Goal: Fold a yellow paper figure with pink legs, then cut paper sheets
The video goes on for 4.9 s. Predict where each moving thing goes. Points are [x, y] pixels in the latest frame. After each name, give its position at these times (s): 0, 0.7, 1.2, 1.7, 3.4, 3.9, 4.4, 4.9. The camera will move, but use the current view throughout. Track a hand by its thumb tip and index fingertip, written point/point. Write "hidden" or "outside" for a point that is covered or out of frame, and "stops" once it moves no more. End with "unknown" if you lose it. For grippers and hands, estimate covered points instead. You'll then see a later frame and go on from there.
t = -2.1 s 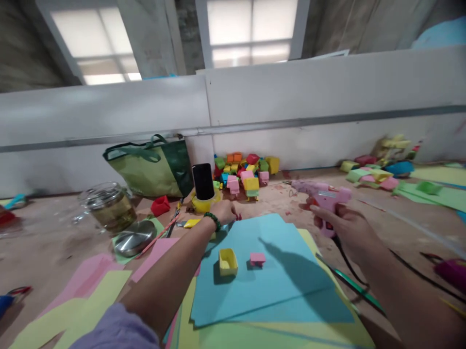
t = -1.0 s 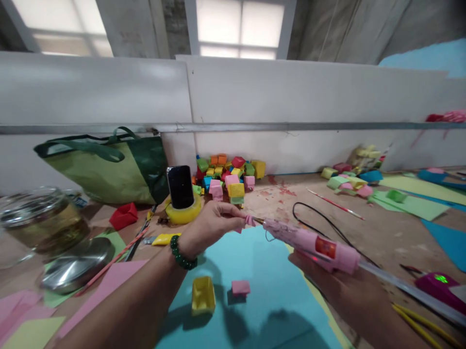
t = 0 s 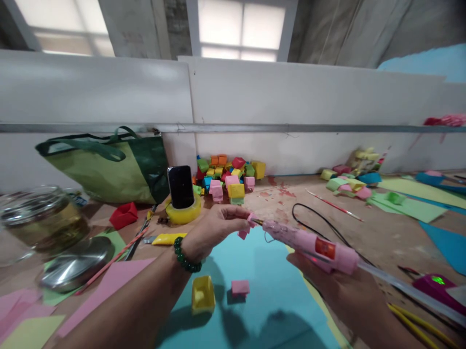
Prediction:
pink hot glue gun: [317, 248] [333, 245] [335, 233] [337, 222] [316, 240] [331, 223] [319, 226] [319, 227]
pink accordion-folded paper strip: [248, 223] [248, 221] [245, 213] [243, 209] [218, 200] [254, 230] [263, 240] [264, 240]
left hand: [256, 227]/[256, 225] [256, 221]/[250, 223] [249, 212]/[245, 215] [248, 208]/[244, 212] [223, 196]/[221, 197] [265, 223]/[259, 228] [274, 235]/[269, 243] [274, 236]/[268, 242]
right hand: [289, 251]/[294, 262] [299, 249]/[295, 241] unknown

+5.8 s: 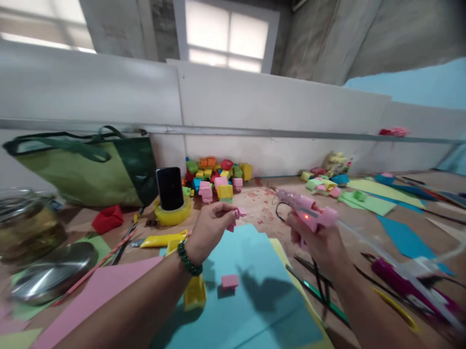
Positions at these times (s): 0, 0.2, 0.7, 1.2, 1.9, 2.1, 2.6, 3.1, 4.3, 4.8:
pink hot glue gun: [307, 211] [286, 227] [290, 231] [292, 232] [295, 230] [294, 235] [311, 234] [309, 225] hidden [272, 214]
pink accordion-folded paper strip: [235, 216] [237, 209] [237, 211] [237, 211] [239, 211] [238, 210] [241, 211] [241, 210] [208, 185] [181, 170]
left hand: [242, 211]/[240, 215] [238, 207]/[238, 209] [238, 208]/[240, 209] [239, 207]/[241, 209] [240, 207]/[241, 209] [240, 207]/[240, 209] [241, 208]/[241, 210] [242, 208]/[241, 210] [211, 180]/[209, 179] [186, 166]/[177, 163]
right hand: [290, 217]/[291, 227] [276, 237]/[272, 238] [274, 241]/[276, 248] [275, 240]/[274, 244] [276, 240]/[277, 248] [275, 244]/[276, 252] [281, 242]/[286, 254] [285, 232]/[284, 241] unknown

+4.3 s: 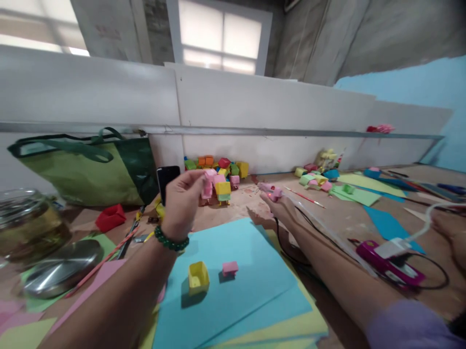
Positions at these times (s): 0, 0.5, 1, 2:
pink accordion-folded paper strip: [208, 179] [185, 166] [216, 178] hidden
left hand: [212, 175]/[209, 174] [189, 162]/[181, 159] [218, 177]/[215, 175] [257, 317]/[284, 294]

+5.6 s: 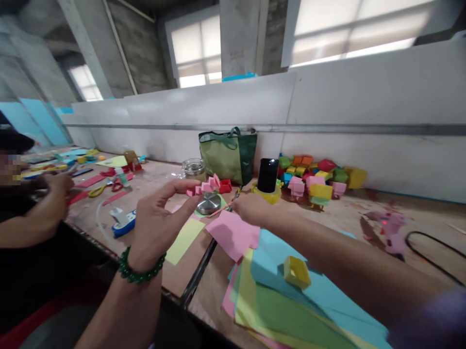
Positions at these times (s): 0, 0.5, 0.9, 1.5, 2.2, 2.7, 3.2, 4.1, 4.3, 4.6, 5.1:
pink accordion-folded paper strip: [205, 186] [189, 200] [280, 240] [299, 261] [302, 263] [297, 266] [295, 267] stops
pink-orange patterned pencil: hidden [224, 210] [320, 176] [411, 269] [392, 278] [367, 278] [353, 285] [329, 292] [331, 274] [331, 275] [336, 270]
left hand: [199, 196]/[197, 187] [183, 209]/[182, 199] [271, 239]/[274, 233] [289, 255]/[294, 257] [295, 257]/[302, 263] [294, 261]/[296, 267] [295, 264]/[294, 269] [296, 265]/[294, 271] stops
right hand: [230, 208]/[233, 206] [220, 180]/[223, 183] [313, 182]/[325, 168] [370, 260]/[381, 254] [350, 266]/[358, 259] [337, 268]/[343, 262] [329, 272]/[329, 265] [321, 273]/[314, 273] [323, 269]/[318, 263] [322, 270]/[318, 265] [324, 267]/[327, 262]

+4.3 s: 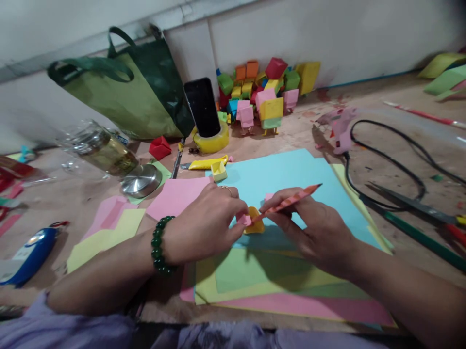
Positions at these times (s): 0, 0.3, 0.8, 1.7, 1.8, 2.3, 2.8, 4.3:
pink accordion-folded paper strip: [245, 220] [245, 220] [247, 221] [247, 221] [248, 219] [250, 217] [249, 212] [241, 206]
open yellow paper box: [253, 223] [253, 223] [253, 223] [253, 223] [253, 223] [253, 223] [254, 218] [244, 213]
pink-orange patterned pencil: [287, 203] [287, 203] [292, 197] [332, 177] [308, 187] [314, 199] stops
left hand: [247, 219]/[247, 223] [248, 219]/[247, 223] [250, 220]/[248, 224] [251, 222]/[258, 207] [252, 224]/[260, 201] [255, 247]/[251, 195] [248, 228]/[253, 213] [249, 231]/[251, 208]
right hand: [275, 212]/[268, 209] [274, 214]/[268, 213] [276, 210]/[279, 204] [306, 188]/[316, 183] [298, 188]/[300, 181] [293, 202]/[294, 193] [314, 206]/[302, 201] [329, 189]/[318, 182]

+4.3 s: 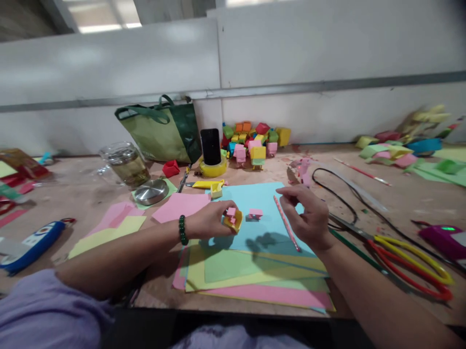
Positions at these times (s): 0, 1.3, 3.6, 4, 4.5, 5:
pink hot glue gun: [303, 170] [303, 170] hidden [304, 207] [298, 213] [303, 214]
pink accordion-folded paper strip: [231, 214] [250, 210] [221, 197] [225, 198] [231, 206] [229, 204]
open yellow paper box: [232, 220] [233, 213] [204, 199] [209, 200] [213, 205] [212, 204]
left hand: [235, 233]/[238, 217] [233, 219]/[234, 200] [221, 197]/[221, 191] [222, 199]/[225, 195] [228, 205]/[233, 196] [226, 205]/[230, 195]
right hand: [283, 201]/[277, 195] [271, 198]/[260, 200] unknown

